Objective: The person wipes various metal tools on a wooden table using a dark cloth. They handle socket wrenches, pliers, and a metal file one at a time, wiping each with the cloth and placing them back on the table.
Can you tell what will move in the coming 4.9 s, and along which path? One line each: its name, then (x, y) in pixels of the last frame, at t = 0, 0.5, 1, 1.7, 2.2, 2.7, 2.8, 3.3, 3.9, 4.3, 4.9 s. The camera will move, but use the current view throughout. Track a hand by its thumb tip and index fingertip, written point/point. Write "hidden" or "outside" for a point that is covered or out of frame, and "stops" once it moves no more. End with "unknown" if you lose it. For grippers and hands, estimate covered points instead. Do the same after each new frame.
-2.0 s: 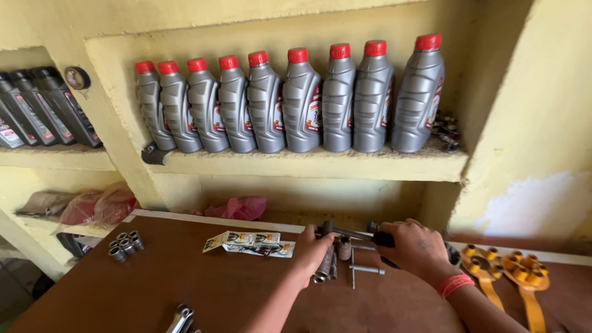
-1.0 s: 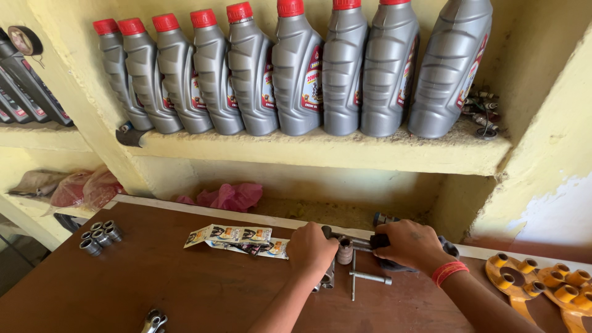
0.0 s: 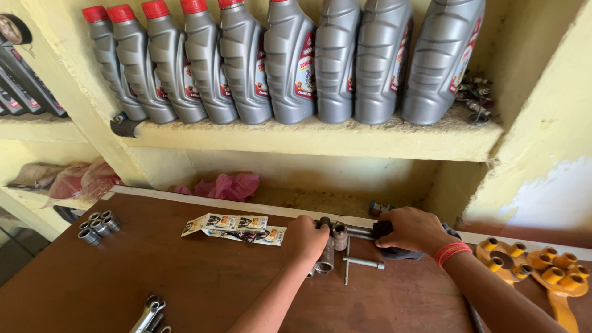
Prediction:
dark cloth: (393, 242) (444, 226) (505, 310) outside (459, 298) (250, 295) (256, 270) (232, 223) (180, 251) (173, 267) (253, 291)
ribbed metal rod: (475, 319) (475, 319) (475, 319) (484, 317) (428, 242) (261, 226) (246, 229) (255, 227) (232, 205) (206, 234) (268, 238)
left hand: (325, 227)/(317, 238) (332, 213)/(324, 218) (402, 285)/(386, 293) outside (402, 292)/(393, 318) (221, 275)/(230, 285) (204, 279)/(211, 295) (192, 299)/(198, 302) (168, 265)/(179, 239) (105, 178)/(131, 184) (173, 177)/(189, 186)
right hand: (379, 247)/(381, 225) (421, 210)/(437, 188) (471, 279)/(501, 272) (484, 331)/(501, 319) (435, 249)/(430, 255) (244, 229)/(245, 243) (264, 212)/(249, 226) (224, 196)/(240, 192) (158, 244)/(183, 215) (174, 301)/(177, 247) (267, 323)/(258, 261)

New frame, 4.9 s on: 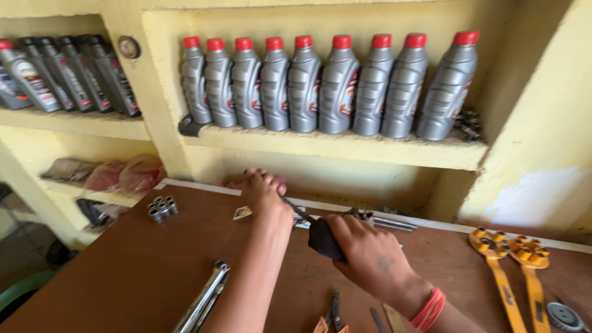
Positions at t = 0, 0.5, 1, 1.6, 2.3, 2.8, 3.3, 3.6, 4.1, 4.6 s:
dark cloth: (326, 239) (389, 249) (433, 245) (437, 238) (436, 217) (420, 253) (410, 264) (414, 263) (460, 249) (486, 256)
ribbed metal rod: (310, 220) (349, 217) (408, 239) (421, 231) (412, 209) (386, 247) (380, 261) (382, 262) (379, 266) (390, 272)
left hand: (249, 166)/(263, 173) (293, 173)/(275, 156) (346, 238)/(346, 236) (376, 227)/(374, 226) (342, 212)/(339, 201) (331, 258)/(335, 239) (336, 263)/(333, 260) (335, 261)/(334, 257) (334, 260)/(332, 256) (392, 277)/(389, 275)
right hand: (336, 259)/(329, 219) (382, 258)/(368, 234) (442, 260)/(423, 229) (443, 251)/(439, 221) (438, 226)/(440, 205) (423, 264)/(413, 235) (418, 276)/(406, 251) (420, 274)/(407, 249) (451, 245)/(461, 220) (488, 239)/(481, 230)

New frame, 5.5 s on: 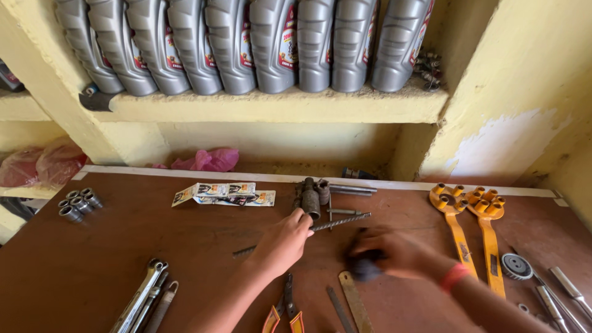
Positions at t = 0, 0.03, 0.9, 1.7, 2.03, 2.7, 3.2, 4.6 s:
dark cloth: (365, 259) (377, 260) (439, 235) (418, 261) (423, 261) stops
ribbed metal rod: (303, 232) (303, 234) (323, 242) (337, 219) (371, 220) (374, 204) (368, 209) (364, 208)
left hand: (311, 233)/(306, 228) (312, 234)/(307, 229) (325, 244)/(328, 237) (338, 220)/(343, 213) (375, 220)/(378, 205) (322, 202)/(323, 193) (316, 205)/(318, 196) (335, 214)/(335, 204)
right hand: (377, 263)/(352, 252) (388, 261)/(364, 251) (443, 226)/(434, 215) (399, 243)/(400, 215) (402, 222)/(394, 210) (407, 206)/(405, 200) (404, 212)/(399, 206) (393, 209)/(390, 202)

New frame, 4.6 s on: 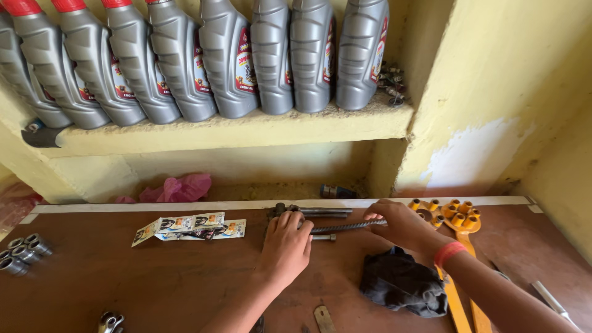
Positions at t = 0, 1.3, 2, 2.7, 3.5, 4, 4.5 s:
dark cloth: (402, 283) (429, 216) (367, 252) (410, 213) (357, 265) (403, 303) (415, 316)
ribbed metal rod: (340, 228) (354, 233) (352, 210) (344, 219) (356, 230) (347, 267) (347, 267)
left hand: (309, 237)/(308, 227) (343, 234)/(348, 226) (342, 216)/(345, 211) (344, 220)/(344, 219) (334, 236)/(338, 223) (283, 289)/(263, 295) outside
right hand: (370, 227)/(367, 219) (428, 205)/(427, 193) (375, 262)/(364, 234) (412, 217)/(409, 201) (364, 271)/(347, 244) (416, 307)/(385, 281) outside

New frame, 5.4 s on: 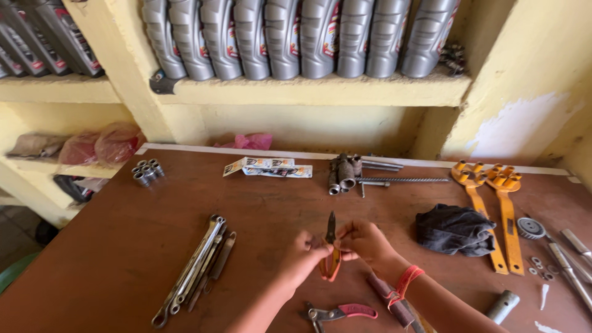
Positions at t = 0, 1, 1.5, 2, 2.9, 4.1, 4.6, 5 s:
dark cloth: (454, 231) (442, 211) (361, 184) (374, 153) (361, 151) (334, 175) (355, 177) (336, 202)
orange-handled pliers: (330, 248) (361, 207) (340, 203) (339, 186) (332, 189) (309, 202) (280, 219) (276, 208)
left hand: (329, 246)/(320, 246) (360, 212)/(367, 213) (349, 204)/(349, 214) (334, 194)/(341, 204) (337, 205)/(337, 202) (321, 214)/(323, 205) (284, 225)/(284, 227) (281, 212)/(274, 213)
right hand: (339, 242)/(340, 235) (433, 206)/(435, 194) (346, 178)/(349, 166) (382, 122)/(377, 125) (353, 143)/(367, 132) (321, 176)/(335, 156) (347, 169)/(355, 160) (328, 200)/(335, 185)

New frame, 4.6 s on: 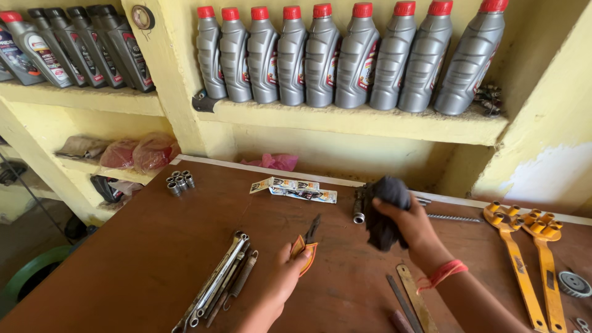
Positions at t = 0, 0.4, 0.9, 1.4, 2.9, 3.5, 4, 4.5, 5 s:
dark cloth: (387, 211) (364, 235) (355, 234) (402, 238) (377, 320) (383, 324) (360, 276) (332, 269) (293, 240)
orange-handled pliers: (306, 245) (300, 233) (298, 236) (297, 242) stops
red-handled pliers: hidden hidden hidden outside outside (333, 313) (303, 264) (284, 259) (262, 252)
left hand: (308, 252)/(308, 254) (303, 237)/(296, 237) (301, 239)/(286, 241) (352, 262)/(344, 256) outside (341, 320)/(334, 316) (313, 277)/(313, 282) (287, 275)/(290, 278) (246, 275)/(248, 295)
right hand: (378, 202)/(386, 193) (355, 231)/(362, 216) (344, 227)/(350, 221) (388, 228)/(397, 221) (362, 327)/(370, 294) (367, 321)/(377, 299) (343, 287)/(352, 236) (312, 255)/(315, 241) (267, 247)/(290, 194)

